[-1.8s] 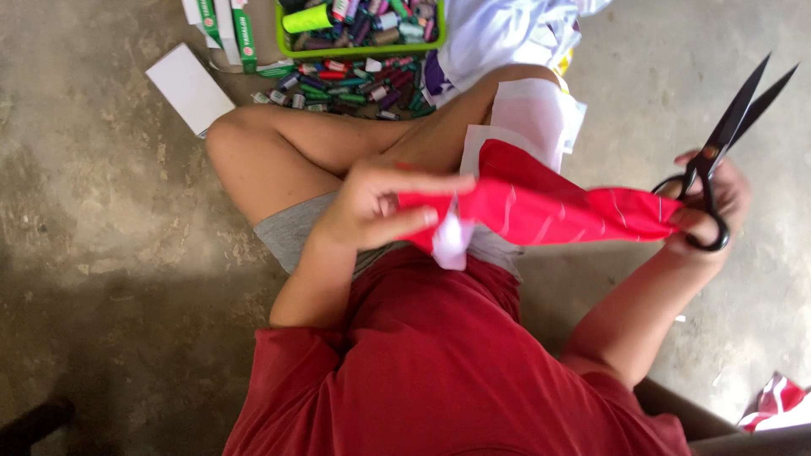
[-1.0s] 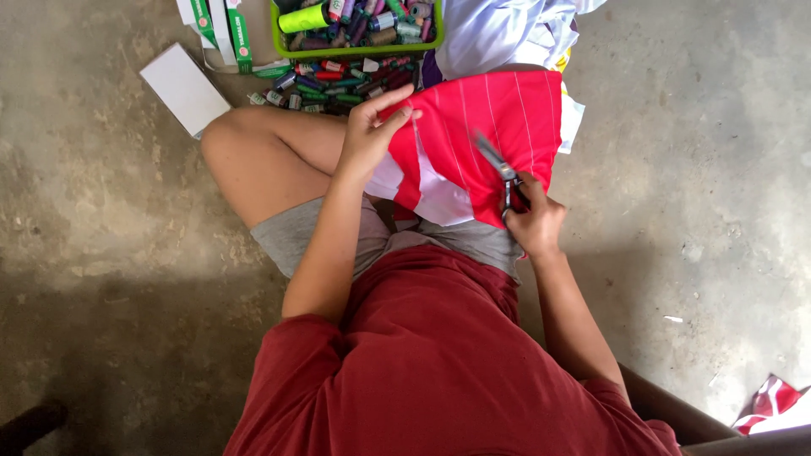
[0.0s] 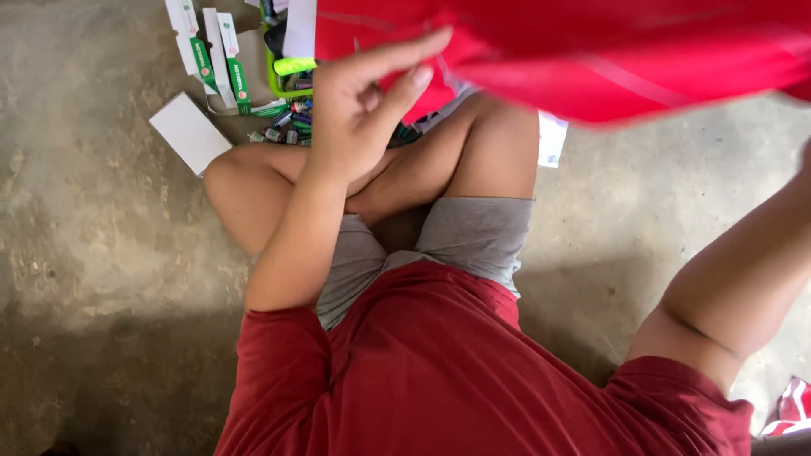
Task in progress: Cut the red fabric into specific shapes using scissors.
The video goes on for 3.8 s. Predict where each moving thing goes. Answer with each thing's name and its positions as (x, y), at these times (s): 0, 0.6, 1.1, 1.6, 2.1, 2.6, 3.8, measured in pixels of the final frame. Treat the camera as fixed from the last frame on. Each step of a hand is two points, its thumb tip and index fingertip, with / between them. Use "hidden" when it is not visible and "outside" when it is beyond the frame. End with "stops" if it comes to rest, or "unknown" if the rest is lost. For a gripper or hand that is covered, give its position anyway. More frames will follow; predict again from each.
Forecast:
red striped fabric: (570, 53) (507, 166) (497, 158) (494, 160) (490, 159) stops
black scissors: (568, 178) (564, 187) (466, 218) stops
left hand: (422, 65)/(436, 43) (435, 165)/(445, 140) (440, 147)/(439, 96) (449, 173)/(446, 105) (455, 194)/(449, 111) (453, 199)/(447, 114) (447, 202)/(443, 119)
right hand: (763, 98)/(796, 85) (545, 227)/(555, 186) (476, 264)/(463, 213) (481, 271)/(466, 219) (477, 274)/(471, 220) (476, 278)/(471, 222) (471, 282)/(468, 226)

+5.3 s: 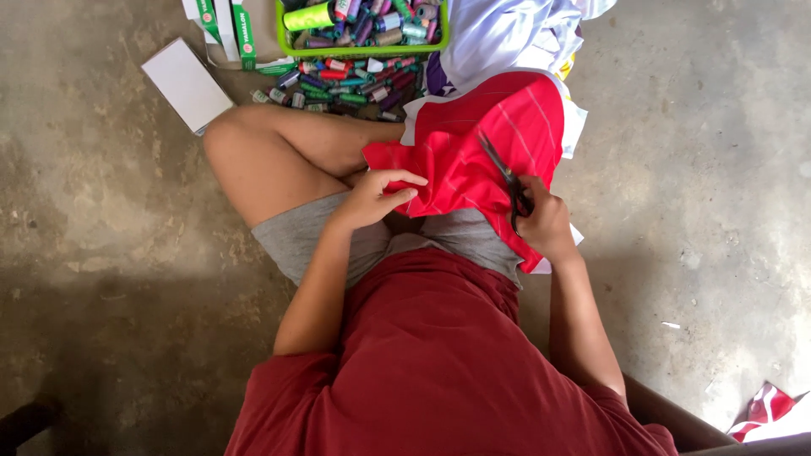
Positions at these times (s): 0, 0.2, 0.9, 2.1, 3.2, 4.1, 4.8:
red striped fabric: (482, 155) (467, 181) (618, 30) (509, 141) (499, 148) (516, 143) (512, 143)
black scissors: (509, 177) (490, 244) (804, 85) (475, 210) (482, 204) (489, 211) (478, 220)
left hand: (411, 188)/(426, 181) (386, 168)/(396, 152) (462, 7)/outside (448, 145)/(456, 102) (441, 205)/(459, 193) (449, 132)/(463, 109) (450, 149)/(449, 80)
right hand: (509, 220)/(516, 188) (503, 266)/(482, 240) (783, 49)/outside (485, 261)/(473, 212) (484, 251)/(477, 204) (492, 268)/(483, 209) (487, 274)/(468, 222)

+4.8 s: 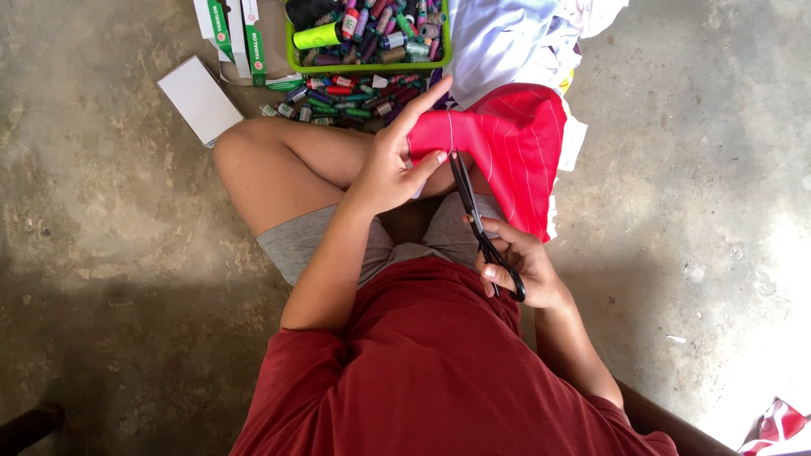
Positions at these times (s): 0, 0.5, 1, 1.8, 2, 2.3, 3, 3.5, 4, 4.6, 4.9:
black scissors: (475, 219) (470, 214) (468, 215) (468, 215) (467, 214) (467, 214) (468, 217) (467, 217) (465, 217) (464, 216) (493, 211)
left hand: (448, 149)/(447, 83) (454, 161)/(444, 85) (458, 173)/(444, 91) (455, 172)/(437, 89) (455, 172)/(435, 88) (456, 173)/(434, 88) (454, 185)/(431, 95) (451, 187)/(431, 94) (444, 187)/(429, 95) (444, 186)/(427, 92) (412, 152)/(418, 115)
right hand: (484, 272)/(466, 222) (469, 266)/(465, 212) (461, 268)/(465, 207) (458, 267)/(465, 207) (456, 266)/(465, 206) (454, 264)/(465, 207) (456, 268)/(464, 211) (453, 268)/(463, 211) (452, 267)/(461, 213) (451, 262)/(460, 213) (471, 239)/(481, 216)

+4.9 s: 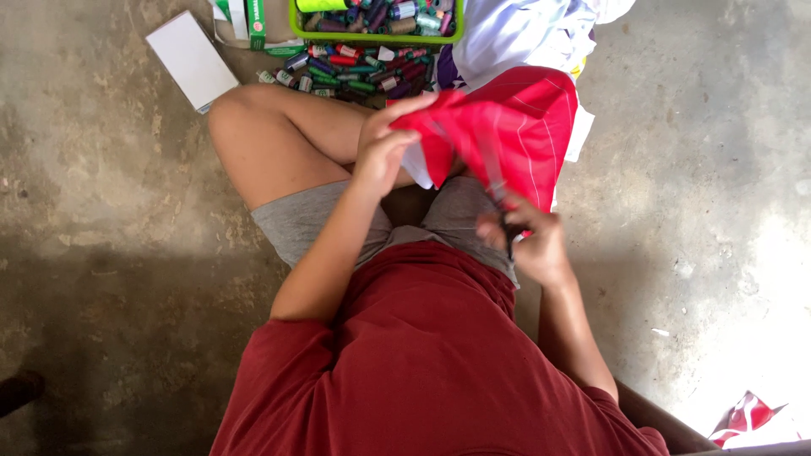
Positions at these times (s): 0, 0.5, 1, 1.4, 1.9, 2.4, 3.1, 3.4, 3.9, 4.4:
red striped fabric: (507, 130) (478, 158) (496, 149) (470, 204) (586, 128) (509, 145) (520, 141) (519, 139) (523, 147) (523, 147)
black scissors: (501, 200) (516, 179) (473, 181) (523, 245) (797, 83) (594, 164) (487, 206) (484, 203) stops
left hand: (422, 134)/(429, 94) (405, 163)/(412, 148) (421, 172)/(436, 154) (424, 231)/(440, 233) (519, 144)/(552, 117) (446, 187)/(461, 155) (461, 130)/(453, 78) (459, 134)/(452, 76) (471, 158)/(453, 78) (470, 165)/(453, 80)
right hand: (476, 228)/(487, 204) (501, 211)/(514, 183) (472, 215)/(482, 182) (529, 279)/(513, 248) (703, 137)/(765, 103) (573, 198)/(596, 170) (514, 259)/(489, 201) (514, 256)/(489, 202) (489, 262)/(486, 200) (486, 266)/(486, 202)

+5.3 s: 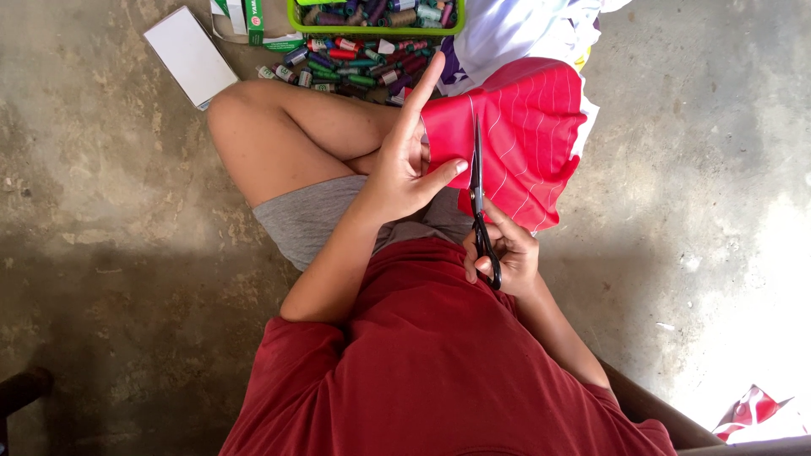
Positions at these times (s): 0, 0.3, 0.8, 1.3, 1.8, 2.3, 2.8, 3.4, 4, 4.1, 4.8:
red striped fabric: (516, 134) (515, 134) (515, 134) (497, 133) (483, 151) (487, 170) (624, 15) (531, 141) (537, 135) (536, 135) (532, 142)
black scissors: (478, 196) (478, 197) (478, 197) (479, 196) (560, 176) (496, 175) outside (593, 173) (494, 218) (492, 217) (489, 211)
left hand: (469, 159)/(437, 65) (469, 160)/(437, 65) (468, 160)/(435, 66) (441, 128)/(398, 44) (420, 208)/(443, 200) (419, 192)/(425, 198) (455, 51)/(482, 23) (462, 159)/(481, 134) (478, 137)/(479, 71) (475, 138)/(476, 68) (484, 168)/(478, 75)
right hand: (480, 266)/(484, 197) (480, 266)/(483, 198) (476, 265)/(482, 197) (480, 242)/(484, 197) (553, 204)/(561, 178) (485, 211)/(494, 180) outside (581, 218)/(592, 187) (502, 272)/(480, 213) (502, 272)/(479, 214) (482, 266)/(481, 205)

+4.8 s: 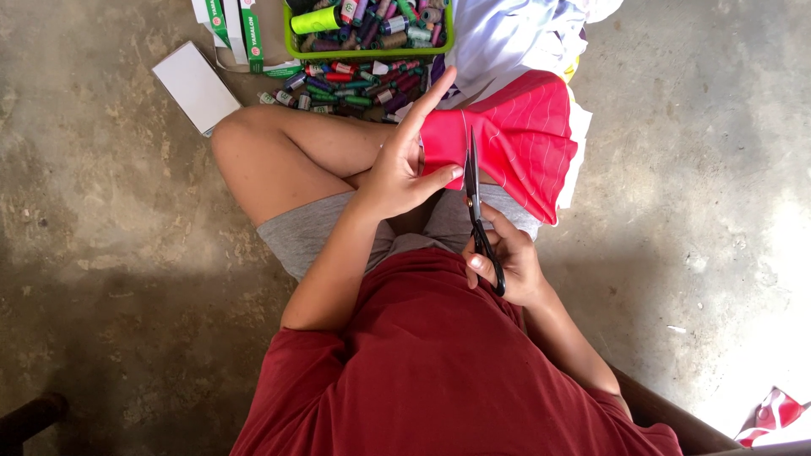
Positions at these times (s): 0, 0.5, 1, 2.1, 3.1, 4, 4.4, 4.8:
red striped fabric: (507, 137) (507, 137) (505, 138) (498, 139) (487, 138) (508, 153) (554, 97) (500, 141)
black scissors: (474, 206) (474, 205) (473, 204) (469, 204) (521, 172) (632, 137) (699, 129) (573, 159)
left hand: (464, 164)/(451, 78) (466, 170)/(444, 78) (466, 170)/(439, 74) (459, 175)/(429, 79) (402, 160)/(409, 117) (423, 116)/(439, 101) (450, 184)/(474, 157) (442, 196)/(460, 170)
right hand: (470, 259)/(467, 202) (469, 257)/(471, 199) (465, 257)/(471, 198) (456, 251)/(466, 199) (497, 211)/(526, 175) (610, 137)/(637, 126) (663, 173)/(691, 130) (530, 178)/(575, 153)

